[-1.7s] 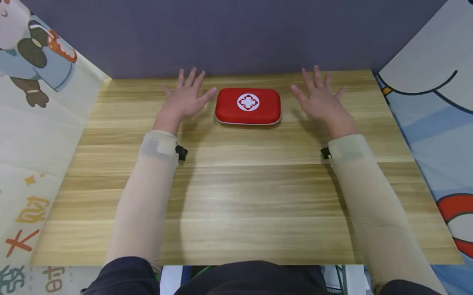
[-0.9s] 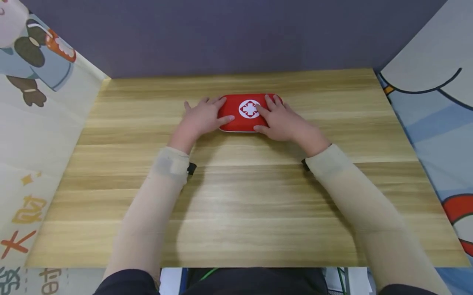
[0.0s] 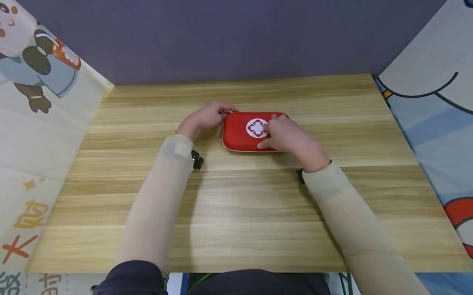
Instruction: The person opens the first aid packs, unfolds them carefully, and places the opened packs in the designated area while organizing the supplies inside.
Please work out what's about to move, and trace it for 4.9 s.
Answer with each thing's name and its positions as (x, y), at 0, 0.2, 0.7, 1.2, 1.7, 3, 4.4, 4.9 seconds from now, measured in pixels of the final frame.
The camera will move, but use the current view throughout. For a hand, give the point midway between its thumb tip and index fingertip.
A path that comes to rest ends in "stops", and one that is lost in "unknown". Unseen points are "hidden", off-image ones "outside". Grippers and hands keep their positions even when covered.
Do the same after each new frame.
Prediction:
left hand: (233, 112) (231, 114) (232, 114) (225, 119) (221, 126) (219, 145) (220, 151) (220, 153)

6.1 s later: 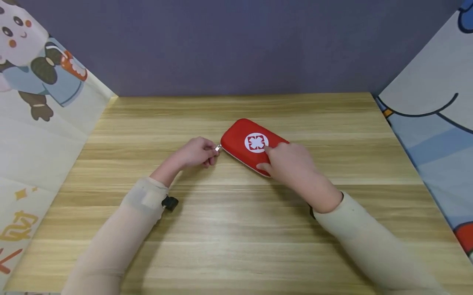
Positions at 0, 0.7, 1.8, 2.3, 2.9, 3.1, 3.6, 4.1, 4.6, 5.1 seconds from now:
left hand: (219, 156) (235, 134) (237, 139) (237, 140) (238, 142) (237, 143) (237, 146) (238, 153) (238, 156) (238, 161)
right hand: (265, 162) (256, 164) stops

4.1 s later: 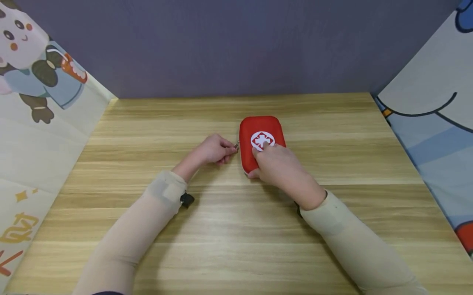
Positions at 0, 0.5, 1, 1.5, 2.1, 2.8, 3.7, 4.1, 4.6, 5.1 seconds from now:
left hand: (238, 154) (238, 156) (238, 161) (238, 167) (238, 174) (240, 176) (238, 183) (238, 186) (239, 190) (236, 178)

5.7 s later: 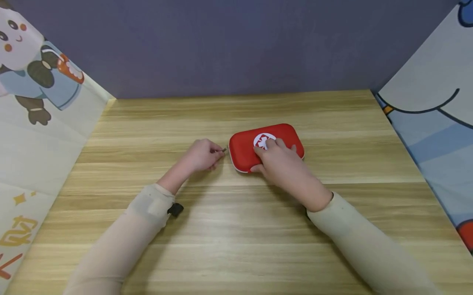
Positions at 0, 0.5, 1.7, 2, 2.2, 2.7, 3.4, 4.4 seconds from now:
red zippered first aid case: (266, 147) (266, 148) (266, 147) (266, 148) (266, 148) (266, 148) (266, 147) (257, 142)
left hand: (225, 155) (227, 157) (228, 170) (229, 170) (228, 170) (229, 176) (232, 188) (236, 172)

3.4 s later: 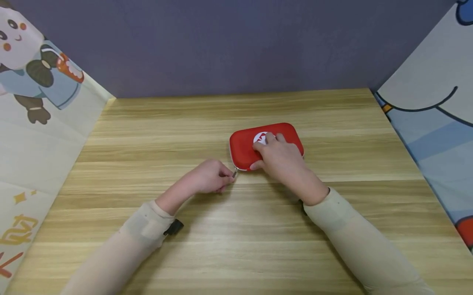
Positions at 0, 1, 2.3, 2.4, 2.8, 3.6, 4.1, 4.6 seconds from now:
red zippered first aid case: (266, 146) (257, 141) (257, 136) stops
left hand: (232, 186) (236, 171) (243, 144) (243, 143) (241, 141) (241, 145) (240, 146) (242, 153)
right hand: (255, 160) (264, 154) (267, 143) (266, 143) (254, 147) stops

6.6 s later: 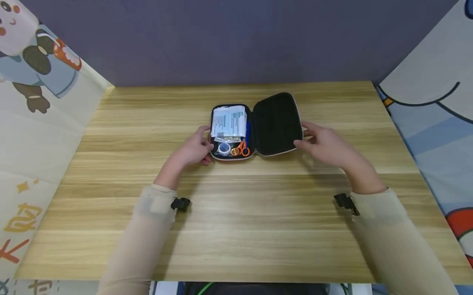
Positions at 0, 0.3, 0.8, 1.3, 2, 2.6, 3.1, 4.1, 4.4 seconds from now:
white packet with teal print: (229, 122) (229, 122) (229, 122) (229, 122) (229, 122) (228, 120) (240, 96) (283, 124) (284, 132)
right hand: (300, 130) (296, 142) (297, 144) (297, 143) (255, 113) (236, 130) (252, 90) (298, 126) (301, 138)

